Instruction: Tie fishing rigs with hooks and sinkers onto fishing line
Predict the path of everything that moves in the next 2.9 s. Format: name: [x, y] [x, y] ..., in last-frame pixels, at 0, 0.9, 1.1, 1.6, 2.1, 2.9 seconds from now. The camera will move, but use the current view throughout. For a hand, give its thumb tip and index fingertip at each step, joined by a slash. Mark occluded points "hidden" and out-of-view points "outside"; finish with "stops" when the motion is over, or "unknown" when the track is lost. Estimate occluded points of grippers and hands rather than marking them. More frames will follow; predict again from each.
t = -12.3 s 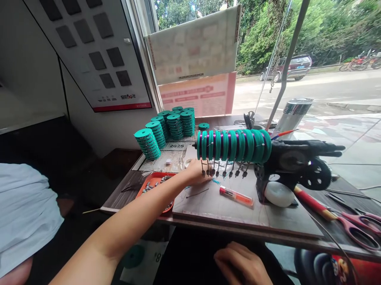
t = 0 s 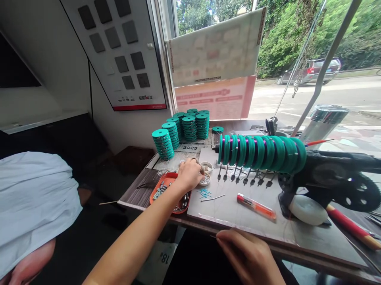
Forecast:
small metal rig piece: hidden hidden hidden [222, 227] [231, 224] [241, 249]
left hand: [205, 175]/[201, 171] [201, 174]/[199, 171] [201, 171]/[199, 171] [219, 224]/[222, 229] [200, 180]/[200, 183] [222, 231]/[216, 218]
right hand: [222, 241]/[217, 242] [222, 241]/[217, 243] [221, 242]/[216, 243] [228, 231]/[225, 230] [233, 226]/[231, 230] [245, 249]/[243, 253]

